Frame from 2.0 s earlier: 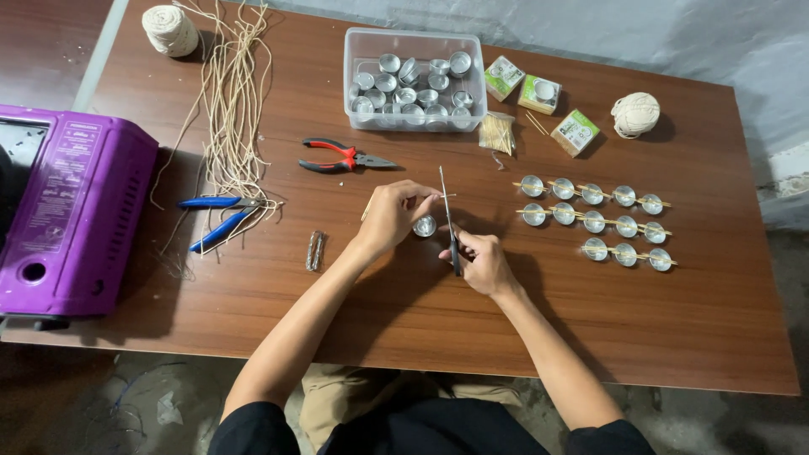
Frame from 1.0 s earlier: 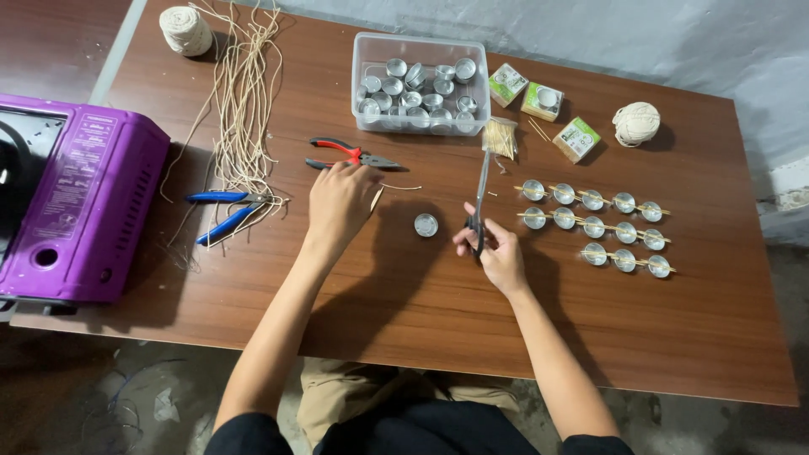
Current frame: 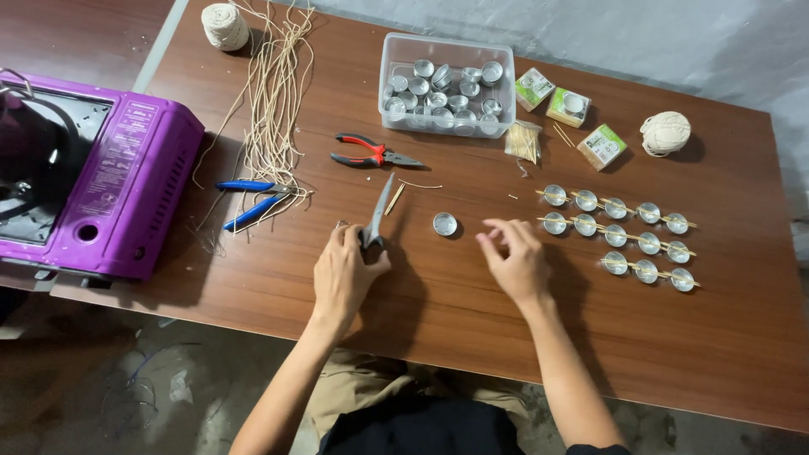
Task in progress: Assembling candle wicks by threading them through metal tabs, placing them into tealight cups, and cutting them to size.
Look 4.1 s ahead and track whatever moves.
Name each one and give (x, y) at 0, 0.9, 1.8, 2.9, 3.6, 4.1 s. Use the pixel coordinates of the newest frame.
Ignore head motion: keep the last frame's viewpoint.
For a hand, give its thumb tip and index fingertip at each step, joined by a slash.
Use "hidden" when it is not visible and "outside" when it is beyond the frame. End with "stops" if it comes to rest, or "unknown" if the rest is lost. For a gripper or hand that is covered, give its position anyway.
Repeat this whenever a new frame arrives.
short wick piece: (513, 196) (514, 197) (480, 221) hidden hidden hidden
wooden wick holder stick: (394, 198) (394, 198) (457, 210) (473, 224) (475, 222) (480, 215)
left hand: (384, 258)/(360, 230) (389, 255)/(365, 226) (453, 214)/(453, 210) (463, 226)/(463, 221) (464, 223)/(463, 214) (469, 211)/(472, 202)
right hand: (481, 236)/(485, 225) (514, 204)/(520, 199) (481, 222)/(485, 213) (478, 226)/(480, 221) (484, 223)/(484, 220) (484, 215)/(487, 214)

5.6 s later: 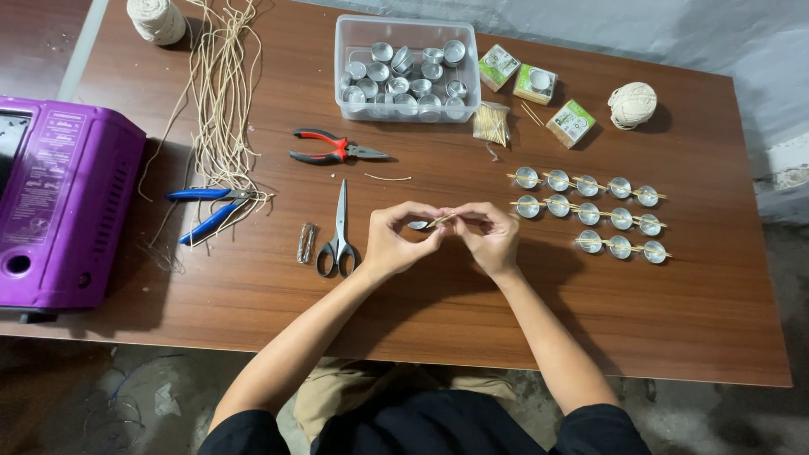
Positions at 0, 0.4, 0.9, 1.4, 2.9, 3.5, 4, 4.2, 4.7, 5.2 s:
left hand: (452, 231)/(445, 211) (444, 220)/(442, 212) (444, 219)/(441, 210) (444, 219)/(441, 209) (444, 220)/(444, 213) (441, 218)/(443, 216) (440, 222)/(440, 217) (442, 222)/(442, 217) (437, 217)/(438, 213) (435, 213)/(434, 211)
right hand: (445, 218)/(450, 210) (447, 220)/(473, 194) (452, 219)/(478, 198) (458, 219)/(471, 210) (451, 218)/(451, 217) (449, 215)/(447, 219) (450, 216)/(450, 216) (450, 219)/(448, 216) (450, 214)/(447, 211) (445, 210)/(441, 208)

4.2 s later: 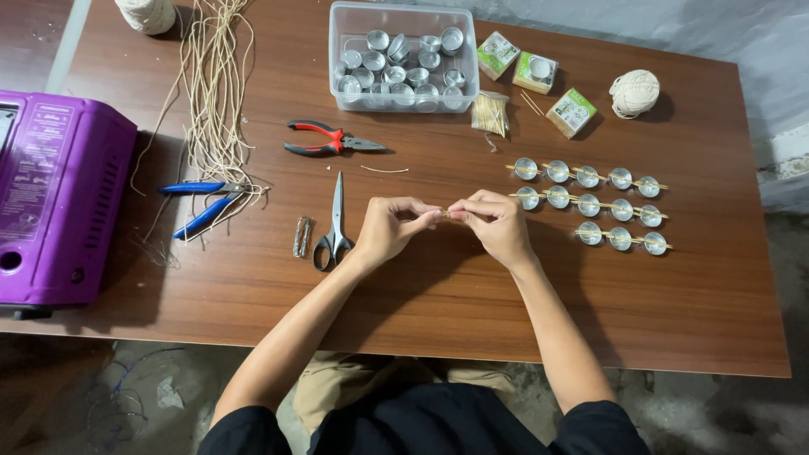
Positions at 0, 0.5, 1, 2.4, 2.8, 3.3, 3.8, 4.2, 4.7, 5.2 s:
short wick piece: hidden hidden hidden (432, 207) (421, 205) (419, 206) (416, 208) stops
wooden wick holder stick: (445, 212) (441, 209) (439, 206) (432, 208) (420, 206) (421, 206) (417, 208) stops
left hand: (440, 215)/(440, 210) (435, 210)/(436, 206) (432, 206)/(432, 203) (431, 213)/(428, 199) (414, 212)/(416, 207) (410, 212)/(411, 206) (410, 214)/(410, 205) (410, 215)/(408, 209) (399, 216)/(399, 206) (398, 219)/(396, 207)
right hand: (448, 212)/(447, 209) (448, 207)/(445, 204) (443, 202)/(439, 200) (438, 204)/(432, 204) (427, 204)/(422, 204) (434, 208)/(428, 204) (433, 207)/(426, 204) (429, 209)/(424, 207) stops

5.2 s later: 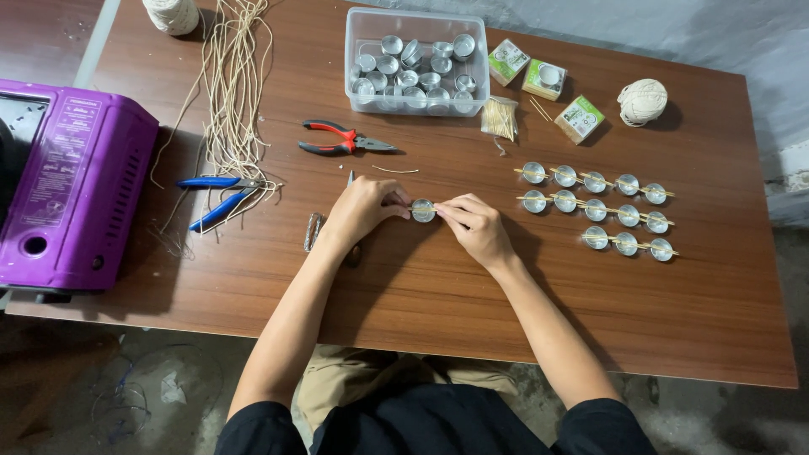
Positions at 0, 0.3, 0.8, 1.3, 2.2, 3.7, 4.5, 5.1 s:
wooden wick holder stick: (422, 210) (423, 210) (424, 210) (429, 212) (553, 234) (566, 227) stops
aluminium tealight cup: (422, 211) (422, 211) (422, 211) (428, 214) (554, 235) (566, 227) stops
left hand: (407, 216)/(406, 204) (407, 216)/(406, 204) (395, 221)/(393, 194) (395, 221)/(391, 196) stops
right hand: (438, 211)/(433, 208) (438, 213)/(432, 206) (428, 231)/(433, 191) (432, 230)/(436, 203) (552, 251)/(562, 228) (562, 246)/(585, 215) (390, 44)/(394, 42) (372, 69)/(364, 48)

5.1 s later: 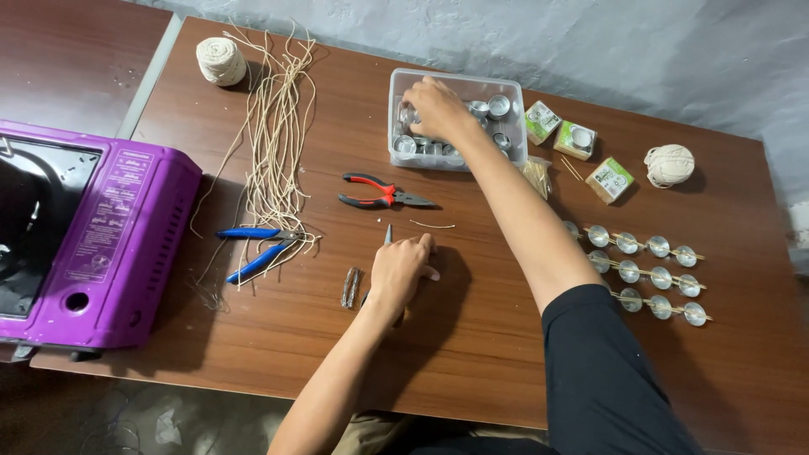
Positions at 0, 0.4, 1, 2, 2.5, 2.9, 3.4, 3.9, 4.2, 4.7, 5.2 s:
black-handled scissors: (388, 236) (388, 236) (388, 236) (430, 309) (474, 345) (508, 302) (476, 282) (472, 282) (470, 280) (470, 282) (514, 260)
length of cream wick: (432, 225) (432, 225) (432, 225) (432, 225) (448, 224) (468, 236) (468, 247) (466, 245) (462, 243) (456, 242) (432, 232)
aluminium tealight cup: (410, 116) (465, 173) (455, 273) stops
left hand: (439, 273)/(425, 254) (430, 273)/(427, 250) (367, 253)/(360, 247) (422, 233)/(418, 221) (431, 234)/(437, 223) (463, 240)/(464, 233) (466, 246)/(453, 234) (465, 249)/(450, 238) (467, 249)/(449, 238) (465, 252)/(448, 238) (431, 239)/(432, 216)
right hand: (412, 127)/(406, 108) (462, 193)/(462, 153) (460, 297)/(464, 246) (441, 351)/(442, 338) (498, 373)/(494, 356) (510, 343)/(486, 307) (467, 307)/(464, 280) (463, 305)/(460, 282) (462, 299)/(459, 294) (461, 302)/(461, 306) (505, 276)/(497, 257)

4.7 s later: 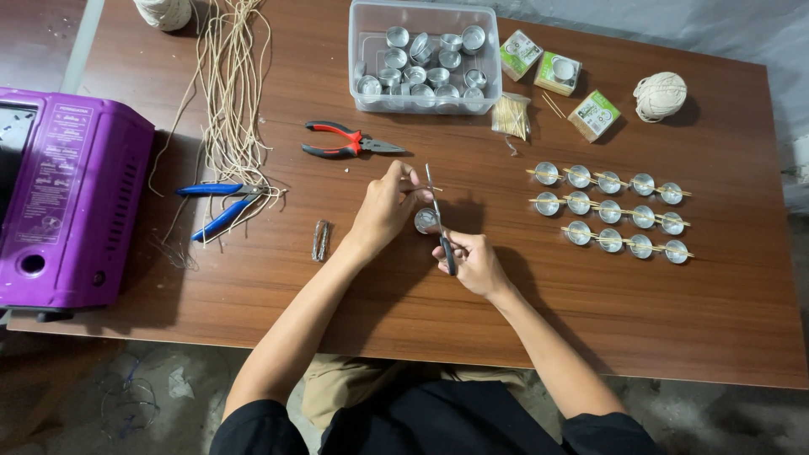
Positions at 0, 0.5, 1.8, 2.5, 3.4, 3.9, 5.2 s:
black-handled scissors: (440, 227) (484, 203) (333, 179) stops
length of cream wick: (423, 187) (401, 178) (392, 179) stops
small bag of metal wick tabs: (321, 240) (321, 240) (321, 240) (314, 253) (459, 211) (458, 214) (455, 223)
left hand: (432, 197)/(414, 183) (400, 186)/(399, 160) (317, 208)/(327, 173) (339, 262)/(311, 235) (457, 206)/(454, 178) (447, 198)/(448, 186) (452, 211)/(448, 195)
right hand: (430, 248)/(431, 253) (472, 218)/(466, 200) (466, 226)/(464, 207) (464, 229)/(461, 212) (459, 217)/(459, 207) (469, 211)/(465, 212) (470, 213)/(465, 211)

